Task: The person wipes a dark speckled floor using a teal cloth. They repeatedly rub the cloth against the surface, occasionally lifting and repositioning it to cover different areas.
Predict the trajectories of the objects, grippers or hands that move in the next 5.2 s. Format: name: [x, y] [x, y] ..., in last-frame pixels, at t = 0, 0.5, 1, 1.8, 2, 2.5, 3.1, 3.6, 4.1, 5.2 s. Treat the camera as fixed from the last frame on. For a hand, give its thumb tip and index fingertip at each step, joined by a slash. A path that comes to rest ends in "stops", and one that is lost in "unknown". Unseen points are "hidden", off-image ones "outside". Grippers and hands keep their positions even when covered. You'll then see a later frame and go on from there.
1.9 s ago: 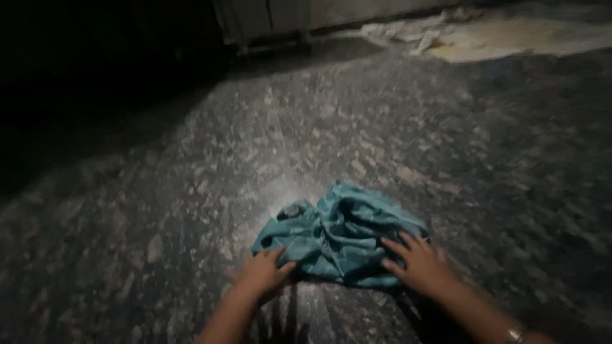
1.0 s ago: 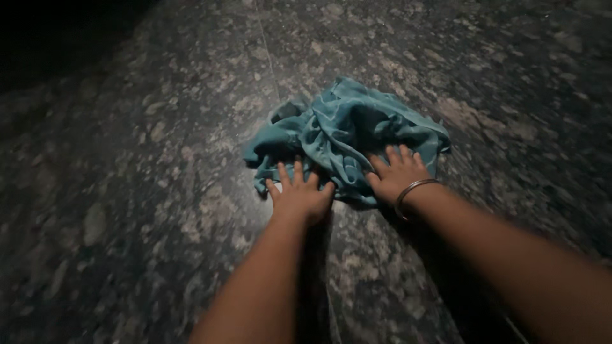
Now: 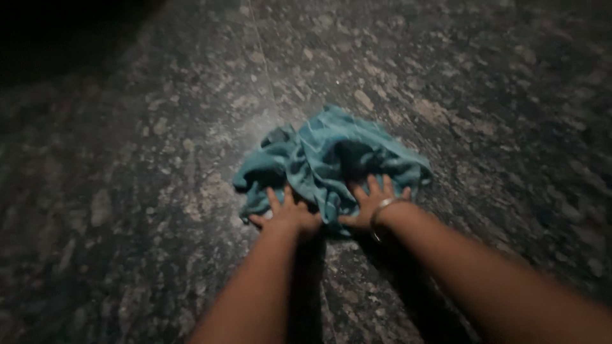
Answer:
teal cloth: [331, 170] [320, 122] [329, 180] [395, 158] [345, 163] [375, 160] [279, 179] [390, 167] [353, 169] [384, 175]
left hand: [328, 214]/[304, 199] [312, 158]/[297, 150] [323, 227]/[302, 213] [305, 204]/[285, 184] [319, 214]/[298, 188] [363, 223]/[343, 197] [282, 199]/[256, 181] [386, 221]/[365, 196] [367, 213]/[352, 203] [345, 215]/[344, 198]
right hand: [341, 222]/[357, 186] [328, 161]/[342, 133] [342, 231]/[351, 197] [403, 189]/[424, 167] [330, 220]/[342, 184] [411, 210]/[416, 193] [329, 245]/[332, 221] [418, 203]/[433, 180] [413, 192]/[424, 187] [384, 201]/[404, 194]

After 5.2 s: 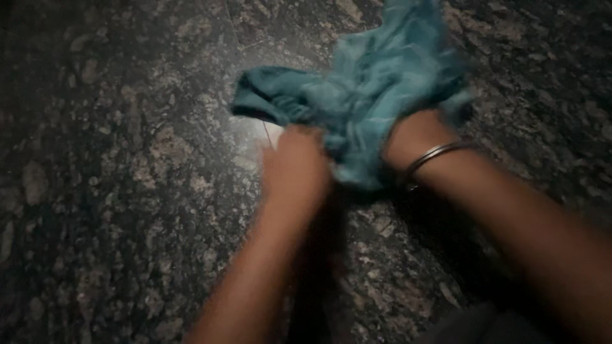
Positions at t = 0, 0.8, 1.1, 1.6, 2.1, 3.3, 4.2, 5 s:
teal cloth: [371, 96] [367, 101] [265, 132] [345, 108] [393, 106] [303, 156] [249, 143] [264, 144]
left hand: [324, 154]/[322, 133] [317, 170]/[308, 163] [232, 154]/[220, 144] [306, 148]/[292, 145] [438, 208]/[412, 165] [298, 173]/[260, 150] [219, 182]/[194, 165] [228, 159]/[188, 148]
right hand: [373, 131]/[397, 120] [363, 148]/[373, 149] [336, 169]/[328, 163] [374, 141]/[380, 133] [459, 91]/[476, 78] [339, 186]/[339, 159] [282, 240]/[270, 188] [294, 243]/[286, 191]

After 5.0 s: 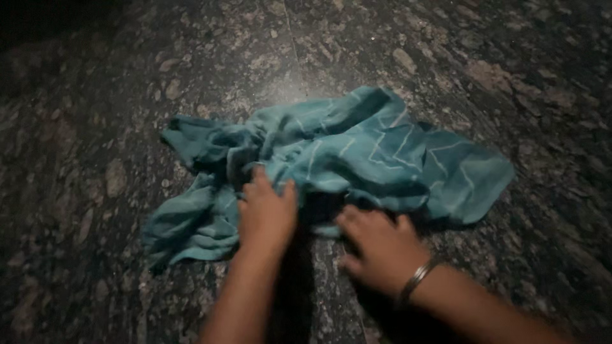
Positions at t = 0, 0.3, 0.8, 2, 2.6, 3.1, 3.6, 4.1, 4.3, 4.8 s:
teal cloth: [325, 170] [392, 145] [312, 160] [384, 161] [387, 174] [304, 157] [346, 162] [349, 154] [354, 161] outside
left hand: [294, 180]/[257, 165] [414, 245]/[391, 213] [294, 186]/[251, 170] [384, 225]/[360, 203] [401, 250]/[387, 211] [296, 203]/[270, 184] [310, 204]/[290, 194] [350, 232]/[342, 216] [343, 189]/[329, 166] [278, 126]/[215, 72]
right hand: [342, 262]/[338, 214] [474, 147]/[506, 122] [339, 246]/[337, 208] [428, 181]/[440, 174] [465, 164]/[474, 162] [372, 205]/[377, 186] [361, 202]/[367, 163] [394, 180]/[384, 157] [391, 180]/[387, 164] unknown

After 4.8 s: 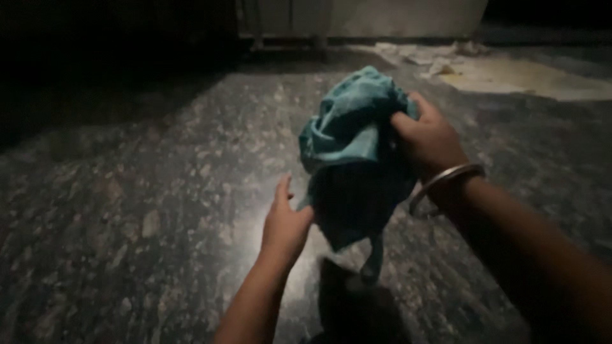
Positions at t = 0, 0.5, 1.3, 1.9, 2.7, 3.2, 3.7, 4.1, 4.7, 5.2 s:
teal cloth: [356, 158] [362, 246] [370, 205] [365, 189] [358, 251] [354, 236] [347, 208] [345, 199] [343, 191] [356, 234]
left hand: [317, 201]/[287, 174] [310, 209]/[288, 191] [364, 220]/[353, 204] [359, 196]/[350, 182] [351, 271]/[337, 252] [345, 254]/[333, 237] [338, 223]/[327, 210] [335, 212]/[326, 201] [334, 200]/[326, 192] [349, 253]/[338, 236]
right hand: [390, 113]/[383, 113] [403, 244]/[415, 227] [371, 224]/[375, 209] [368, 202]/[372, 187] [363, 276]/[365, 253] [357, 259]/[361, 240] [350, 228]/[353, 212] [348, 216]/[351, 204] [347, 203]/[351, 191] [361, 257]/[364, 238]

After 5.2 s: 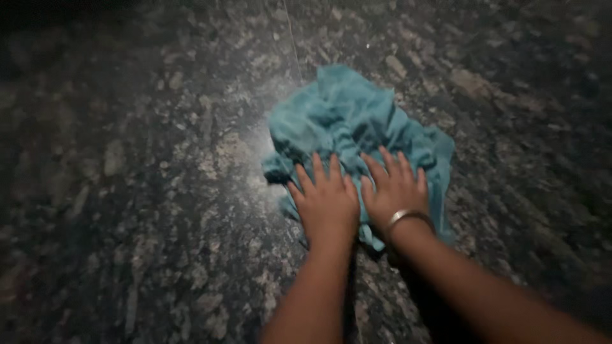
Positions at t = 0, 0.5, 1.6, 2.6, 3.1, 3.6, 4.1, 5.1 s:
teal cloth: [358, 150] [397, 201] [451, 143] [520, 116] [497, 136] [516, 96] [502, 126] [336, 75]
left hand: [347, 177]/[330, 155] [380, 227]/[366, 184] [442, 203]/[437, 169] [473, 158]/[474, 128] [500, 181]/[489, 145] [513, 126]/[519, 95] [501, 174]/[491, 145] [349, 98]/[333, 78]
right hand: [364, 181]/[369, 154] [396, 253]/[409, 207] [443, 214]/[440, 170] [495, 163]/[523, 143] [519, 135]/[541, 126] [513, 133]/[532, 129] [506, 148]/[520, 141] [431, 202]/[429, 185]

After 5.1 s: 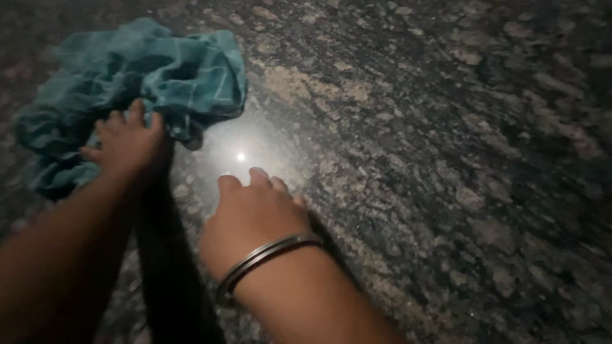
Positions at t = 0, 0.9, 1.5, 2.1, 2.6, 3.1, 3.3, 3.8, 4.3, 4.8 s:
teal cloth: [129, 98] [288, 127] [286, 92] [230, 144] [170, 205] [152, 150] [145, 132] [137, 120] [172, 213] [174, 209]
left hand: [157, 116]/[136, 100] [310, 178]/[290, 141] [310, 132]/[301, 89] [241, 190]/[225, 158] [174, 250]/[151, 226] [154, 183]/[139, 167] [146, 160]/[131, 145] [139, 154]/[125, 141] [175, 253]/[154, 234] [177, 247]/[161, 230]
right hand: [222, 214]/[235, 188] [250, 133]/[263, 104] [250, 163]/[273, 132] [218, 198]/[226, 167] [195, 219]/[203, 180] [172, 167]/[178, 137] [163, 146]/[170, 118] [158, 139]/[166, 110] [193, 235]/[201, 198] [195, 231]/[200, 196]

